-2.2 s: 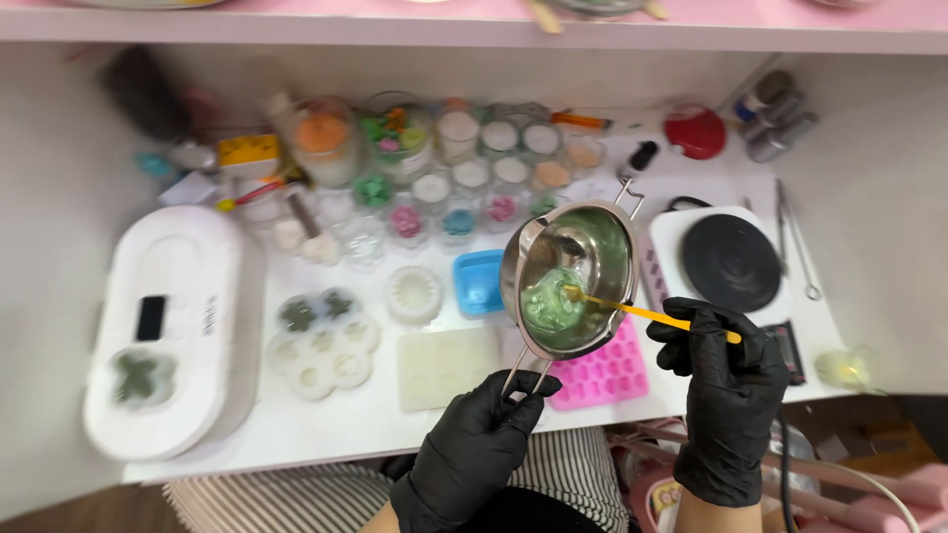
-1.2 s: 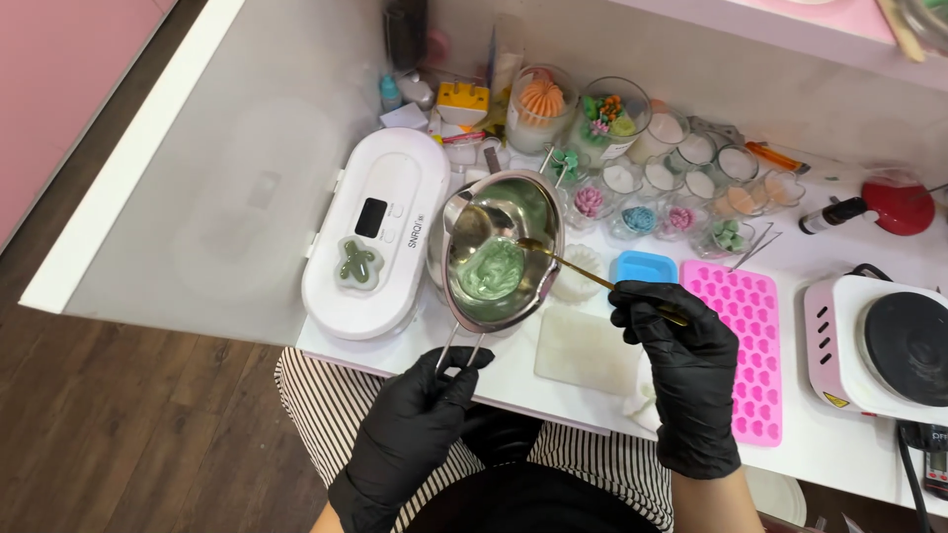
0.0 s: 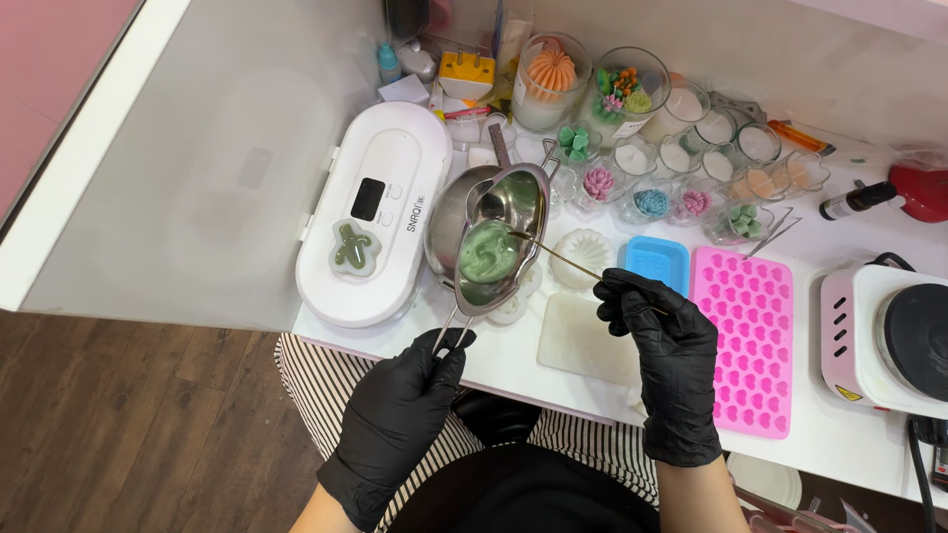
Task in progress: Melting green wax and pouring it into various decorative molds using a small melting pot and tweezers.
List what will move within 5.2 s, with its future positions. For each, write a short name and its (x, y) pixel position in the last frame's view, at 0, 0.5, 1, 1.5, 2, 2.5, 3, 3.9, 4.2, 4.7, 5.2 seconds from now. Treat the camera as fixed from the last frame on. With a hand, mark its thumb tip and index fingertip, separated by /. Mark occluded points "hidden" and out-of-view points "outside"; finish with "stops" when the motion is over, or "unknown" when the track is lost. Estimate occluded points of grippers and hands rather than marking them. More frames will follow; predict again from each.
left hand: (460, 363)/(462, 335) (459, 362)/(457, 338) (457, 360)/(457, 330) (457, 354)/(454, 325) (456, 349)/(452, 325) (457, 354)/(453, 327) (455, 353)/(453, 327) (454, 354)/(451, 327) (452, 350)/(450, 326) (449, 345)/(459, 316) (450, 346)/(459, 317)

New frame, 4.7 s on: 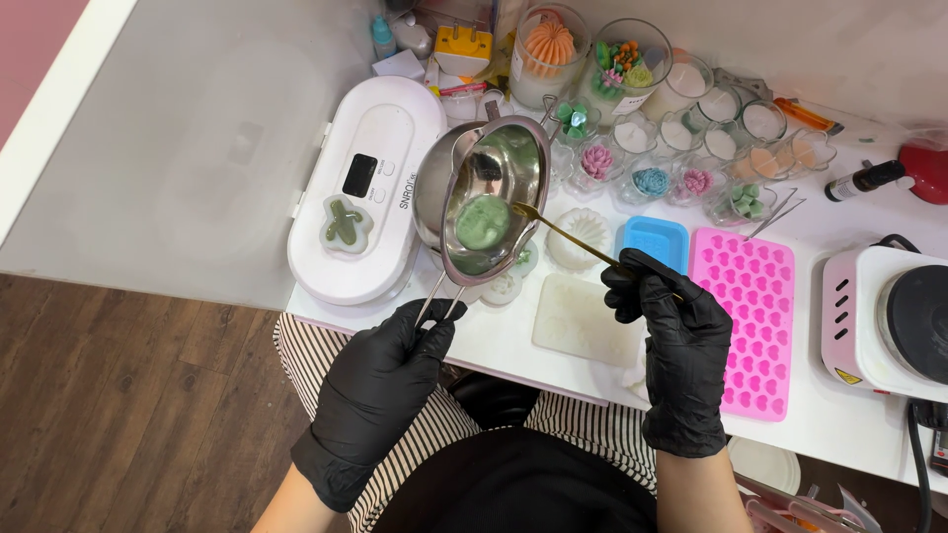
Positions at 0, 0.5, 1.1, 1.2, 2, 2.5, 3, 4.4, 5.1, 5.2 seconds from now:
steel melting pot: (483, 201) (484, 202) (466, 200) (457, 202) (462, 206) (467, 206) (474, 209) (486, 206) stops
long gold spoon: (595, 252) (594, 252) (587, 254) (581, 256) (572, 257) (574, 257) (574, 257) (575, 241) stops
left hand: (448, 331)/(458, 302) (449, 332)/(459, 304) (431, 337)/(437, 308) (427, 338)/(427, 308) (427, 343)/(423, 314) (429, 342)/(424, 312) (432, 346)/(429, 311) stops
right hand: (649, 282)/(634, 258) (649, 281)/(633, 257) (642, 281)/(626, 256) (635, 282)/(620, 256) (625, 283)/(610, 257) (627, 284)/(611, 258) (626, 286)/(611, 259) (621, 275)/(607, 246) stops

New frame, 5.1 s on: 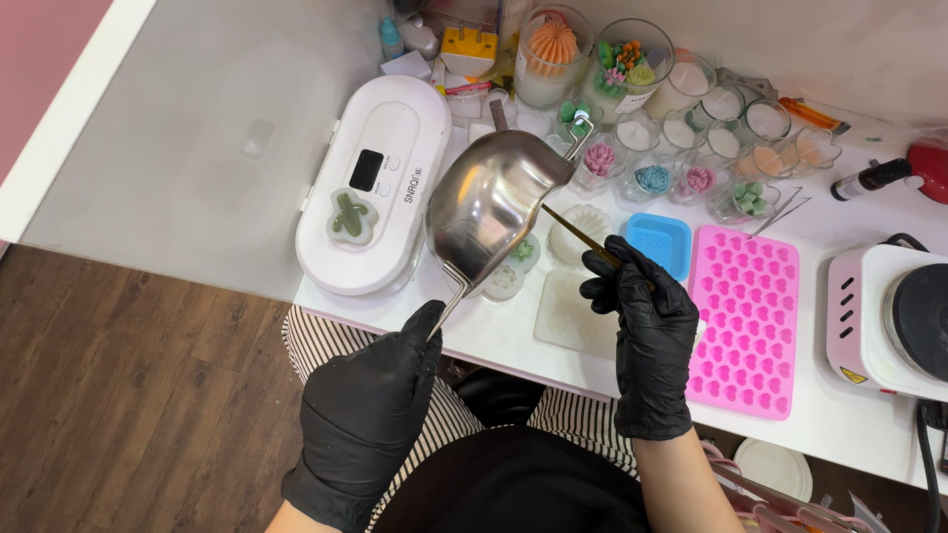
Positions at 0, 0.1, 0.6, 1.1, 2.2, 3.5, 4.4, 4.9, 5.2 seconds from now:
steel melting pot: (492, 203) (491, 203) (491, 203) (490, 203) (487, 207) (479, 203) (466, 196) (507, 208) (519, 210)
long gold spoon: (582, 237) (582, 237) (582, 240) (580, 240) (562, 264) (567, 256) (578, 253) (592, 251) (577, 273)
left hand: (433, 349)/(437, 305) (433, 349)/(437, 306) (429, 352)/(436, 308) (430, 352)/(436, 304) (431, 352)/(436, 310) (425, 349)/(430, 302) (430, 336)/(426, 309) (453, 352)/(454, 315) (455, 359)/(462, 302)
right hand: (629, 271)/(617, 243) (630, 272)/(617, 244) (630, 273)/(616, 246) (628, 273)/(614, 246) (604, 284)/(590, 262) (615, 283)/(598, 259) (631, 287)/(615, 262) (638, 285)/(623, 260) (626, 292)/(608, 271)

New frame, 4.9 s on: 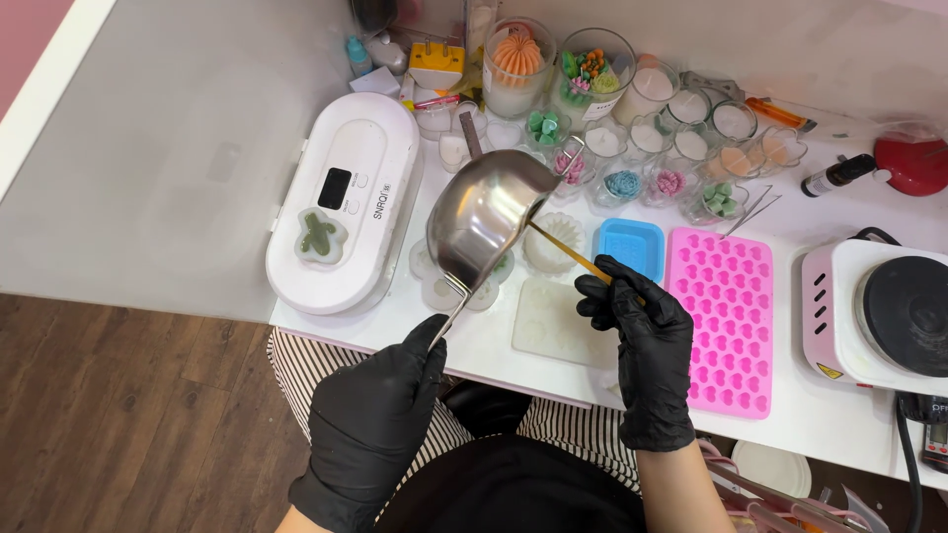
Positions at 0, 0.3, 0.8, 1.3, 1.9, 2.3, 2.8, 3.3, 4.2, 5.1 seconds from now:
steel melting pot: (487, 215) (499, 217) (498, 220) (503, 221) (498, 217) (497, 222) (484, 216) (474, 211) (473, 212) (508, 221)
long gold spoon: (575, 255) (561, 276) (572, 273) (574, 275) (569, 276) (570, 260) (526, 293) (568, 288) (560, 288) (791, 252)
left hand: (438, 358)/(438, 321) (440, 365)/(446, 308) (439, 361)/(444, 309) (438, 363)/(444, 313) (434, 355)/(440, 311) (435, 361)/(443, 310) (431, 357)/(434, 320) (424, 353)/(425, 315) (424, 351)/(427, 315) (429, 357)/(454, 371)
right hand: (619, 286)/(605, 262) (609, 293)/(592, 274) (619, 296)/(606, 274) (619, 296)/(605, 274) (623, 292)/(604, 274) (633, 294)/(619, 274) (575, 339)/(562, 310) (620, 334)/(608, 305) (617, 326)/(601, 301) (834, 321)/(787, 291)

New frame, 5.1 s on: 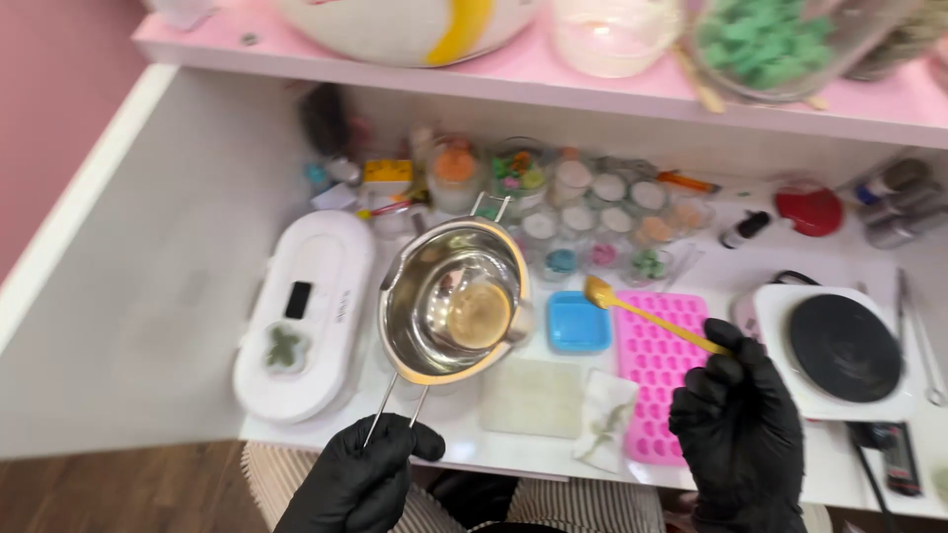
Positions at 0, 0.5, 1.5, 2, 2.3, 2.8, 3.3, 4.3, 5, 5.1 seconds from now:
steel melting pot: (456, 301) (785, 357) (909, 368) (911, 354) stops
long gold spoon: (658, 321) outside outside outside stops
small glass cup for green wax pieces: (492, 212) (492, 212) (492, 212) (492, 212) (492, 212) (492, 228) (492, 231) (765, 415) (933, 397) (931, 395)
left hand: (400, 436)/(425, 447) (671, 441)/(663, 459) (804, 400)/(813, 430) (576, 348)/(578, 319) (498, 269)/(499, 241) (491, 241)/(495, 211) (481, 246)/(484, 224) (752, 454)/(759, 342) (710, 408)/(722, 349) (699, 406)/(710, 349)
right hand: (752, 353)/(710, 330) outside outside unknown

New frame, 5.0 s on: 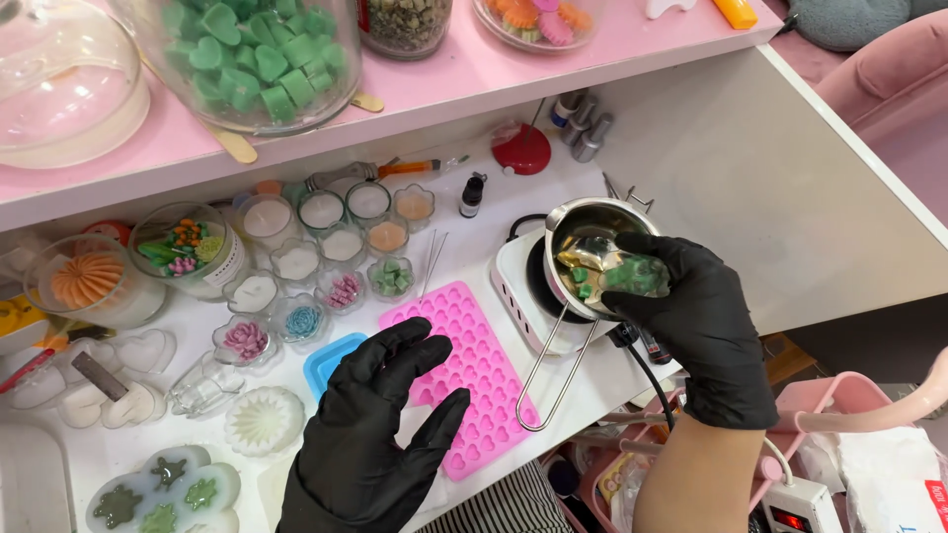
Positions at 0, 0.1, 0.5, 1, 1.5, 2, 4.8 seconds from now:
small glass cup for green wax pieces: (634, 277) (632, 276) (639, 269) (647, 261) (638, 264) (645, 216) (213, 312)
left hand: (459, 409)/(444, 348) (455, 408)/(440, 349) (496, 386)/(485, 336) (654, 299)/(643, 235) (655, 303)/(624, 249) (643, 198)/(655, 197) (226, 326)/(197, 312)
right hand: (611, 298)/(633, 247) (608, 302)/(627, 243) (612, 291)/(645, 239) (634, 277)/(673, 200) (730, 258)/(727, 222) (672, 252)/(674, 221) unknown

